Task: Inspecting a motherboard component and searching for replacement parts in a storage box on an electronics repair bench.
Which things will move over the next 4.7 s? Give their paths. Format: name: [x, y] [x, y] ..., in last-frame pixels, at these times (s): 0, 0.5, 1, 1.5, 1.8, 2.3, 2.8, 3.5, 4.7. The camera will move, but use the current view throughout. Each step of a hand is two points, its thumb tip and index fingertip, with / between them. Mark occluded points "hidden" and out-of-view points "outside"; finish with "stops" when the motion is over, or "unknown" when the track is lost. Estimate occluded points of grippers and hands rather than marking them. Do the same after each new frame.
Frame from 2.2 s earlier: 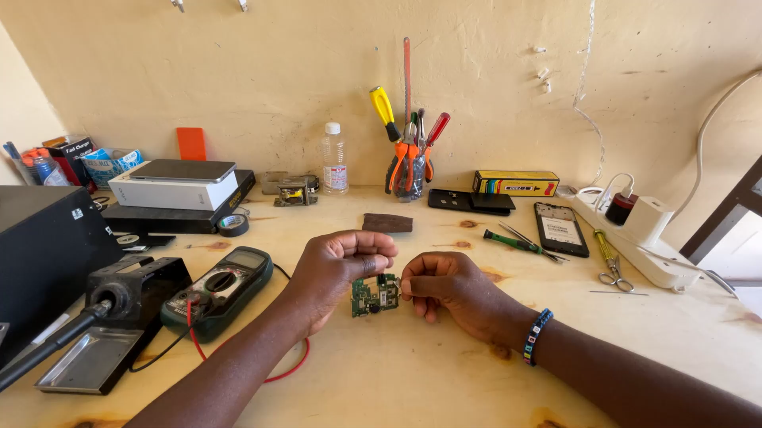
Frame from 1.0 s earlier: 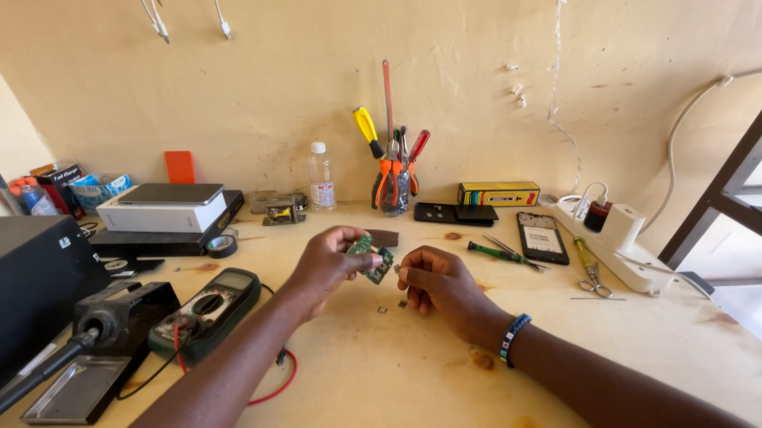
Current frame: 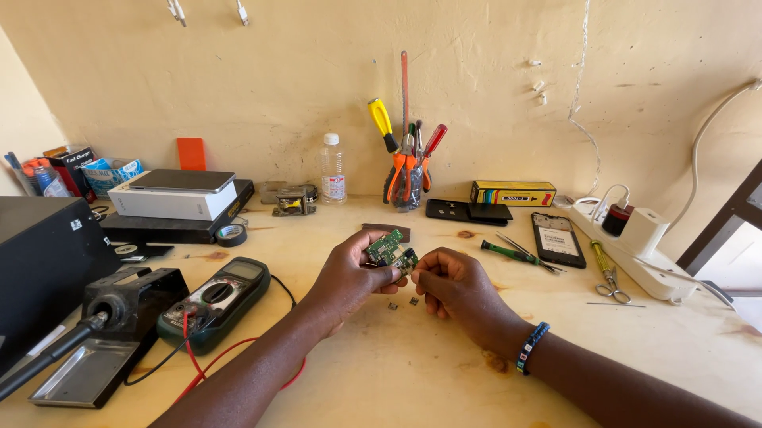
left hand: [400, 271]/[395, 234] [404, 270]/[399, 244] [400, 260]/[390, 245] [407, 260]/[397, 244] [394, 243]/[394, 239] [397, 243]/[399, 240] [399, 245]/[400, 242] [400, 246]/[402, 237] [411, 267]/[405, 242]

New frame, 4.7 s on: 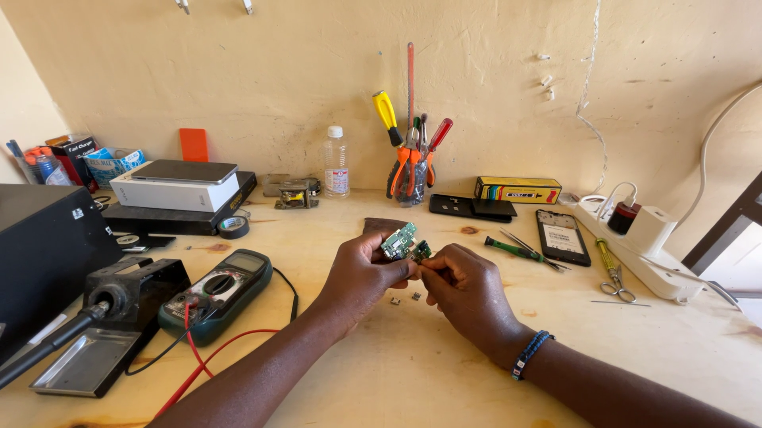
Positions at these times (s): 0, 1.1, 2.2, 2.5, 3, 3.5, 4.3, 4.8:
left hand: [417, 263]/[410, 238] [407, 257]/[404, 242] [402, 258]/[399, 236] [410, 264]/[407, 241] [411, 263]/[410, 242] [409, 263]/[411, 243] [412, 273]/[411, 253] [410, 270]/[409, 253]

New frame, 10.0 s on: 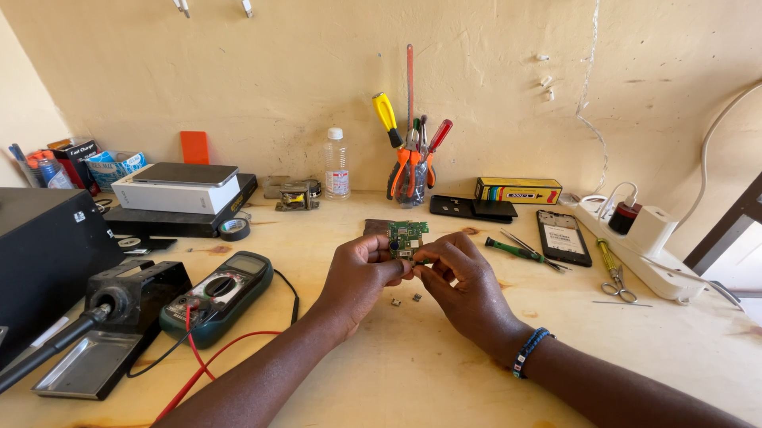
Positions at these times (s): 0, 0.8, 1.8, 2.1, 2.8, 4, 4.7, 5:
right hand: [418, 266]/[414, 257] [417, 266]/[416, 256] [418, 267]/[417, 257] [417, 268]/[414, 257] [426, 268]/[436, 251] [424, 266]/[424, 254] stops

